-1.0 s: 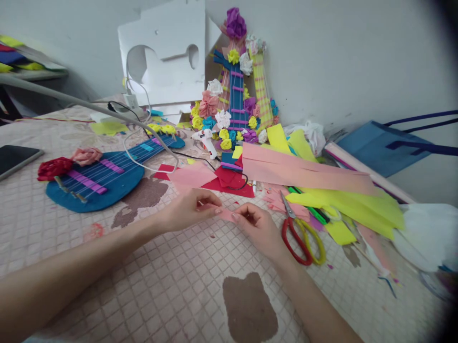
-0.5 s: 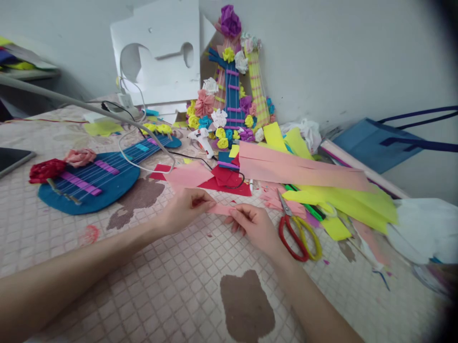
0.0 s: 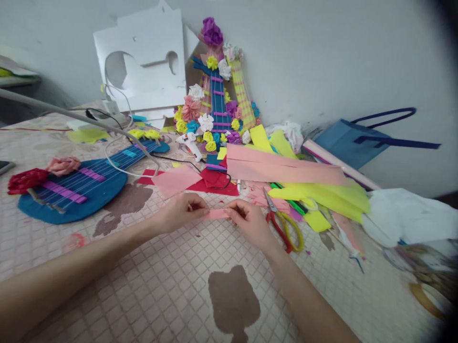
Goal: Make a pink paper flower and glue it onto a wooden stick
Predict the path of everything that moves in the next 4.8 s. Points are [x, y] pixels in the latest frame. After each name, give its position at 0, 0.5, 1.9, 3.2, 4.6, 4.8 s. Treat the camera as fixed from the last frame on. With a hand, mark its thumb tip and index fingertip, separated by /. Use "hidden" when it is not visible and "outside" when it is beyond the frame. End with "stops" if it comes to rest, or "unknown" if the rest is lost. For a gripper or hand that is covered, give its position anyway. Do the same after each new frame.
narrow folded pink paper strip: [219, 213] [276, 200] hidden hidden hidden hidden
pink paper square: [177, 180] [177, 180] [183, 176] [219, 214] stops
left hand: [209, 211]/[208, 215] [268, 196]/[268, 200] [176, 200]/[182, 191] [206, 224]/[205, 229] stops
right hand: [226, 211]/[223, 214] [278, 227]/[285, 222] [241, 214]/[239, 209] [238, 226]/[225, 218] [230, 232]/[227, 231] [228, 233]/[227, 236]

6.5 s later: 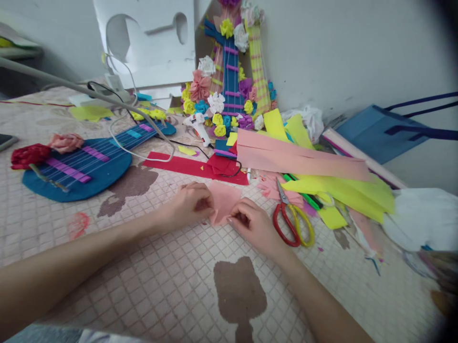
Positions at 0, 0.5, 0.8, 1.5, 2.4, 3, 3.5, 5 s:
right hand: [231, 218]/[233, 223] [230, 214]/[230, 219] [231, 213]/[230, 217] [227, 211]/[227, 215] stops

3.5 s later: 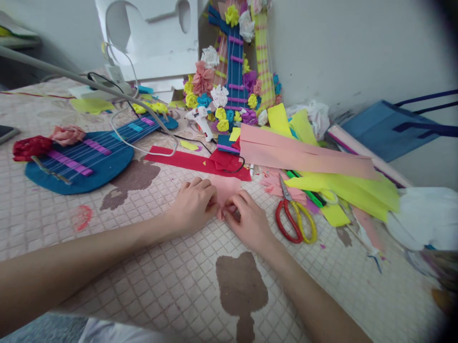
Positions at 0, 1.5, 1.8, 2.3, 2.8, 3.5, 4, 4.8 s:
left hand: [214, 204]/[211, 204] [215, 205]/[212, 205] [214, 205]/[212, 206] [209, 195]/[207, 195] [215, 209]/[214, 209] [210, 203]/[212, 201] [216, 208]/[217, 203] [212, 203]/[214, 204]

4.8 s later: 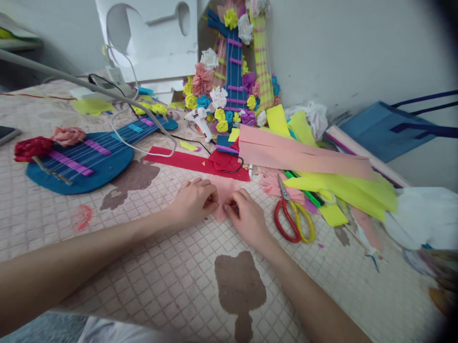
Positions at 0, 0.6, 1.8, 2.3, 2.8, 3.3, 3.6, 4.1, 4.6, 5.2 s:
left hand: [211, 203]/[213, 204] [216, 206]/[215, 205] [196, 186]/[201, 187] [224, 212]/[224, 216] [225, 218]/[223, 213] [220, 216]/[221, 211] [214, 198]/[216, 198] [213, 209]/[218, 203] [205, 202]/[215, 194] [211, 186]/[209, 173]
right hand: [229, 206]/[227, 207] [227, 207]/[226, 207] [220, 215]/[224, 208] [222, 215]/[225, 204] [234, 210]/[235, 204] [247, 201]/[245, 199] [246, 197]/[244, 192] [240, 192]/[241, 181] [237, 187]/[239, 177] [237, 186]/[236, 176]

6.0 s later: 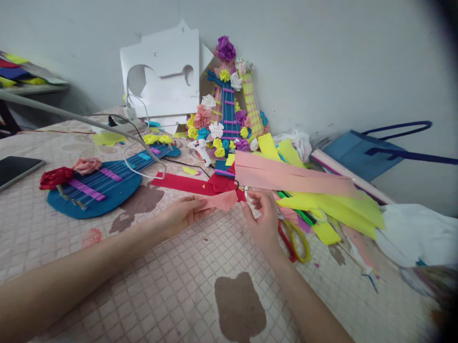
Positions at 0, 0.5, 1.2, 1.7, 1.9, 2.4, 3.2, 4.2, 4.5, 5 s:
pink paper square: [220, 201] [211, 205] [207, 214] [214, 221] [217, 224] [216, 224] [216, 224] [217, 221] stops
left hand: [207, 202]/[204, 200] [218, 220]/[218, 217] [200, 219]/[204, 187] [202, 226]/[207, 224] [200, 225]/[200, 231] [201, 231]/[205, 233] [205, 234]/[206, 236] [208, 229]/[204, 231] [208, 229]/[206, 230] [208, 228]/[210, 230]
right hand: [244, 204]/[246, 198] [231, 219]/[224, 220] [231, 225]/[227, 225] [229, 232]/[221, 233] [237, 234]/[226, 231] [233, 237]/[225, 239] [227, 235]/[227, 240] [223, 230]/[224, 233] stops

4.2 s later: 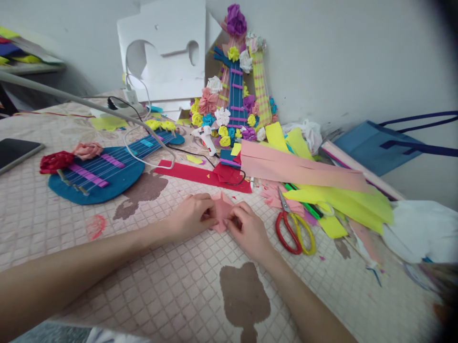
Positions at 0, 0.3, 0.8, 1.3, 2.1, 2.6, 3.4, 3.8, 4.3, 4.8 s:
left hand: [213, 219]/[208, 221] [213, 219]/[211, 220] [213, 218]/[214, 220] [212, 218]/[215, 218] [214, 231]/[215, 221] [218, 228]/[212, 222] [213, 218]/[211, 220] [212, 219]/[215, 215] [217, 231]/[215, 221] [215, 226]/[219, 213]

